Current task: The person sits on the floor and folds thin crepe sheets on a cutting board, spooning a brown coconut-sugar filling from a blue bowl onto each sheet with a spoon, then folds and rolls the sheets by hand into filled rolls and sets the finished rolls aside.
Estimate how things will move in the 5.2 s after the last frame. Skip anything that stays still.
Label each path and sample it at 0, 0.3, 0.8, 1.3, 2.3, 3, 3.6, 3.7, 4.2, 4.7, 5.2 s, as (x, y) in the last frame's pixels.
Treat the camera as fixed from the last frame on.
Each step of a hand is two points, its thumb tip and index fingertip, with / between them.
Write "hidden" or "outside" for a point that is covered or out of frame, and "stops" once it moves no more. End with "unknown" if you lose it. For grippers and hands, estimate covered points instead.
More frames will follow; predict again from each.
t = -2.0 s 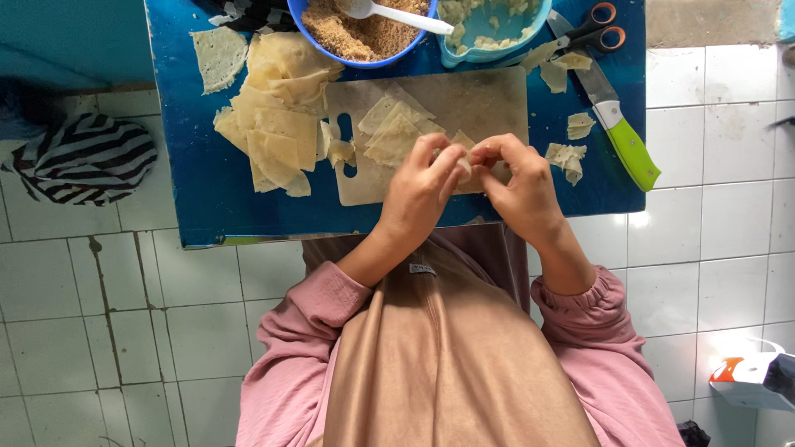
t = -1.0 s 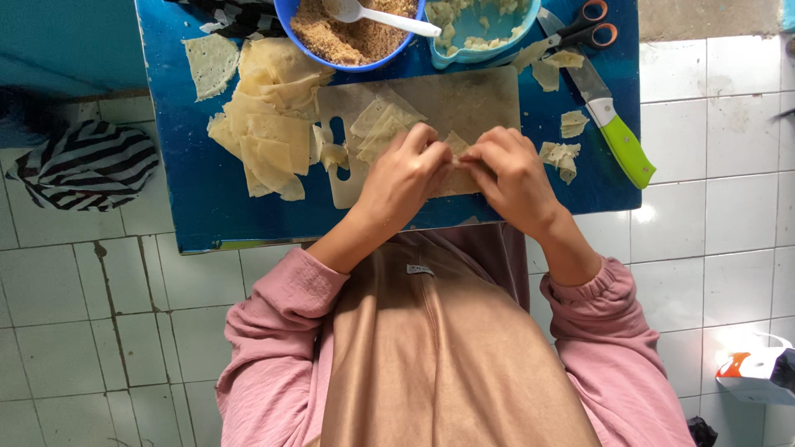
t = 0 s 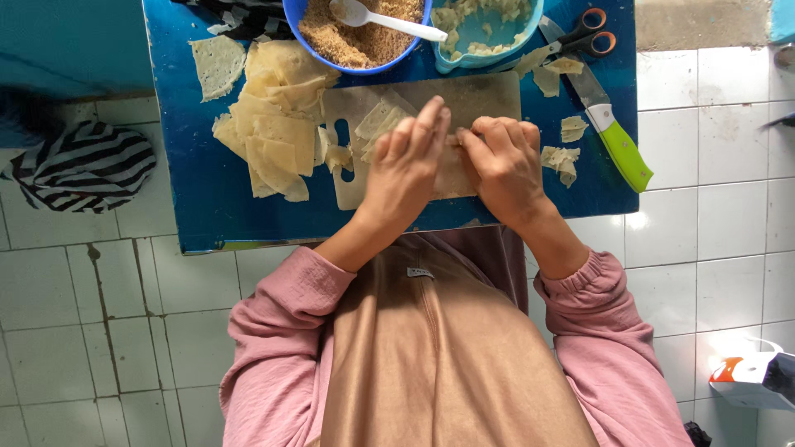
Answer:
white plastic spoon: (385, 21) (385, 21) (385, 21) (385, 21) outside (489, 149) (494, 133) (480, 95) (414, 9) stops
thin crepe sheet: (455, 139) (456, 121) hidden hidden hidden hidden hidden hidden hidden hidden hidden
thin crepe sheet: hidden (415, 139) (415, 139) (428, 148) (465, 155) (450, 159) (451, 161) (453, 160) (455, 159) (451, 161) (448, 165)
left hand: (422, 152)/(437, 108) (386, 127)/(380, 85) (364, 111)/(355, 98) (378, 122)/(373, 117) (431, 164)/(429, 157) (424, 166)/(417, 151) (431, 162)/(425, 145) (434, 164)/(427, 150) (438, 167)/(430, 164) (438, 166)/(431, 159) (435, 186)/(436, 167)
right hand: (462, 148)/(461, 131) (465, 126)/(463, 114) outside (466, 170)/(460, 166) outside (542, 149)/(518, 151) (555, 127)/(529, 130) (548, 96)/(521, 99) (463, 65)/(470, 67) (470, 151)/(471, 144) (460, 174)/(457, 167)

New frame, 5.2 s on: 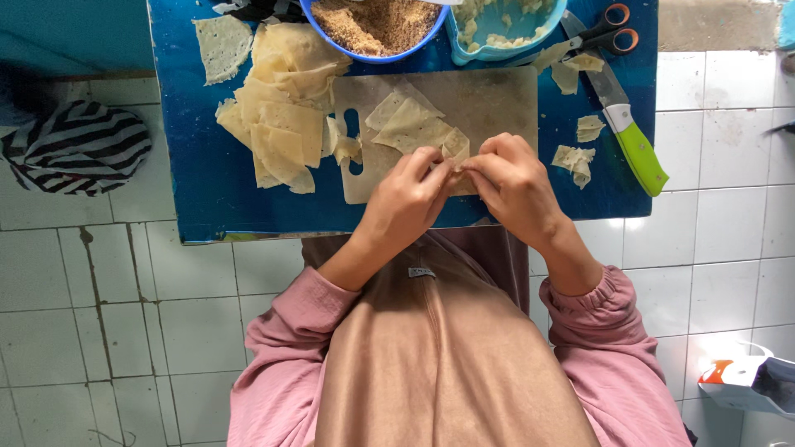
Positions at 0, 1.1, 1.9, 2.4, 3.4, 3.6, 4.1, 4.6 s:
white plastic spoon: (445, 1) (445, 1) (445, 1) (445, 1) (445, 1) (445, 1) (445, 1) outside
thin crepe sheet: (409, 127) (409, 127) (409, 127) (409, 127) (409, 127) (412, 115) (451, 149) (461, 148)
left hand: (446, 184)/(449, 164) (444, 162)/(452, 150) (437, 187)/(444, 155) (440, 180)/(450, 153) (378, 112)/(376, 95) (378, 116)/(382, 98) (409, 144)/(402, 120) (442, 153)/(434, 145)
right hand: (472, 172)/(470, 164) (465, 153)/(466, 151) (468, 170)/(471, 159) (470, 169)/(466, 159) unknown

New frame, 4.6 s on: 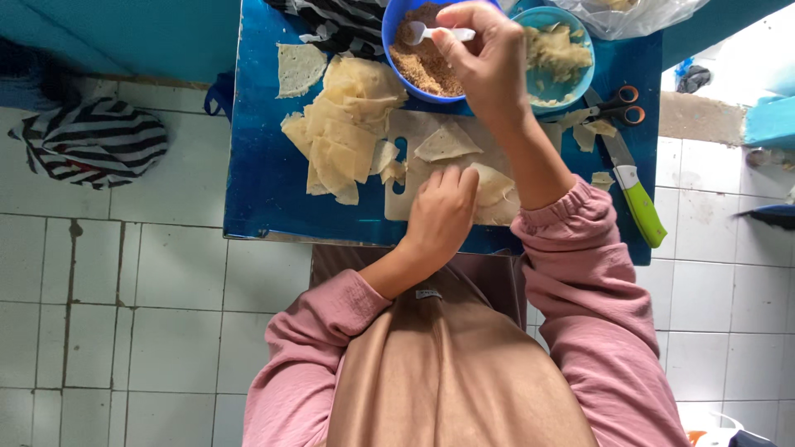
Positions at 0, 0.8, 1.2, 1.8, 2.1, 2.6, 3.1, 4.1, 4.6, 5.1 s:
white plastic spoon: (441, 34) (509, 198) (486, 209) (484, 59) stops
thin crepe sheet: (492, 187) (465, 185) (473, 188) (470, 182) (467, 184) (464, 180) (465, 180) (466, 173) (460, 182) (454, 175)
left hand: (472, 190)/(467, 182) (445, 190)/(445, 169) (450, 191)/(449, 167) (460, 194)/(453, 188) (459, 197)/(453, 191) (454, 200)/(458, 191) (459, 194)/(454, 185) (460, 190)/(465, 169) (444, 202)/(449, 183) (416, 172)/(419, 147)
right hand: (444, 30)/(447, 24) (547, 200)/(527, 191) (508, 236)/(504, 224) (498, 129)/(507, 124) (483, 187)/(493, 185) (483, 202)/(477, 190) (475, 191)/(481, 184) (470, 194)/(470, 178) (472, 187)/(472, 181) (464, 181)/(459, 170)

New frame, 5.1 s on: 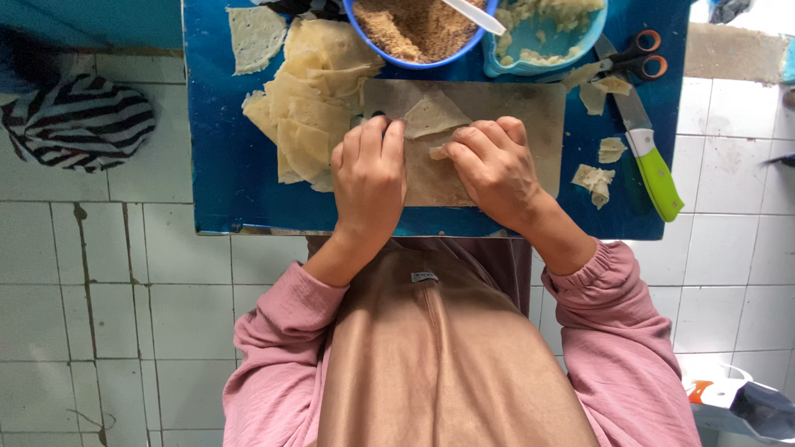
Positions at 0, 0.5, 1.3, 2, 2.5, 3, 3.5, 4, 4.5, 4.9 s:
white plastic spoon: (470, 11) (470, 11) outside outside (509, 7) (491, 156) (485, 164) (501, 144) (503, 2) outside
thin crepe sheet: (432, 115) (432, 112) (468, 138) (444, 136) (441, 140) (437, 143) (438, 143) (444, 142) (450, 142) (443, 137)
left hand: (397, 150)/(398, 121) (411, 120)/(402, 109) (454, 128)/(449, 122) (424, 141)/(417, 137) (419, 145)/(414, 137) (414, 154)/(412, 139) (421, 154)/(413, 142) (424, 154)/(418, 144) (439, 156)/(430, 149) (436, 154)/(425, 149)
right hand: (452, 157)/(445, 147) (454, 150)/(455, 136) outside outside (576, 6)/(555, 7) (524, 166)/(516, 160) (516, 176)/(511, 169) (550, 149)/(539, 145) (490, 2)/outside (457, 151)/(469, 149)

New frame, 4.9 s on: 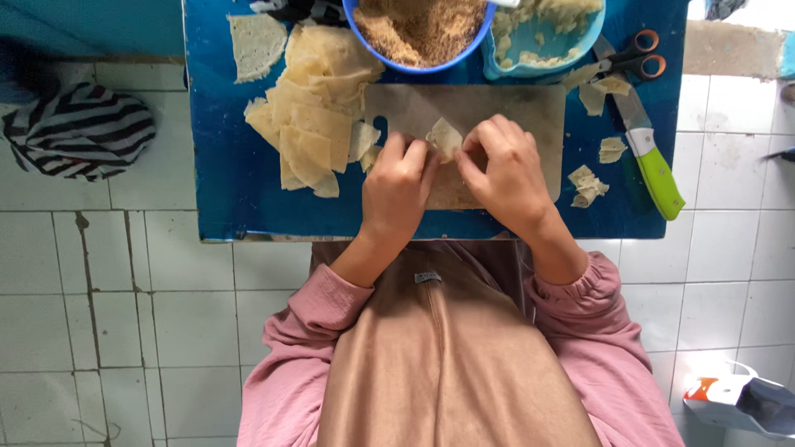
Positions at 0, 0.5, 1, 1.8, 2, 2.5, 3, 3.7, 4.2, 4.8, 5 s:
thin crepe sheet: (445, 139) (444, 133) (445, 139) (444, 129) (445, 129) (444, 132) (450, 132) (440, 112) hidden hidden hidden
bunch of crepe sheets: (330, 56) (330, 56) (330, 56) (330, 56) (330, 56) (330, 56) (330, 56) (330, 56) (330, 56) (330, 54) (334, 38)
left hand: (438, 156)/(427, 151) (438, 152)/(441, 131) (430, 172)/(433, 160) (434, 145)/(426, 140) (432, 145)/(431, 133) (423, 163)/(433, 131) (426, 151)/(435, 123) (391, 139)/(393, 94) (301, 144)/(272, 115) (322, 146)/(311, 113) (323, 142)/(310, 111)
right hand: (459, 153)/(471, 151) (453, 156)/(451, 147) (453, 152)/(463, 152) (449, 150)/(445, 143) (445, 149)/(445, 136) (457, 156)/(458, 139) (461, 136)/(465, 128) (449, 121)/(456, 113) outside (337, 46)/(303, 36) (359, 36)/(329, 26)

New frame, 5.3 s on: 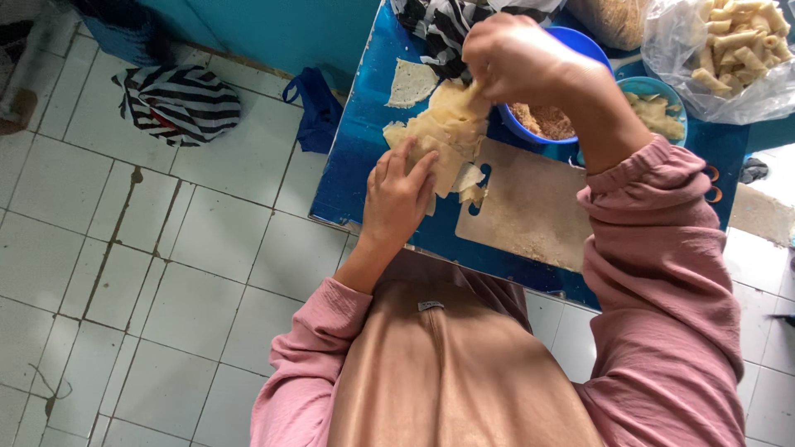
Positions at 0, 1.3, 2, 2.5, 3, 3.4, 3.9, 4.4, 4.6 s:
bunch of crepe sheets: (473, 92) (506, 212) (448, 281) (452, 280) (507, 191) (519, 293) (526, 287) (528, 275) (530, 288)
folded crepe piece: hidden (579, 206) (537, 293) (479, 288) (544, 223) outside outside hidden hidden
black-and-white striped plastic bag: (453, 25) (453, 25) (453, 25) (453, 25) (453, 25) (453, 25) outside outside outside
left hand: (434, 177)/(434, 151) (513, 202)/(527, 184) (455, 279)/(458, 271) (463, 279)/(457, 267) (525, 224)/(524, 205) (517, 314)/(530, 309) (524, 308)/(542, 302) (527, 298)/(542, 290) (522, 302)/(542, 301)
right hand: (481, 95)/(478, 80) (607, 199)/(599, 195) (546, 293)/(545, 289) (493, 292)/(495, 275) (561, 198)/(562, 192) outside outside outside outside

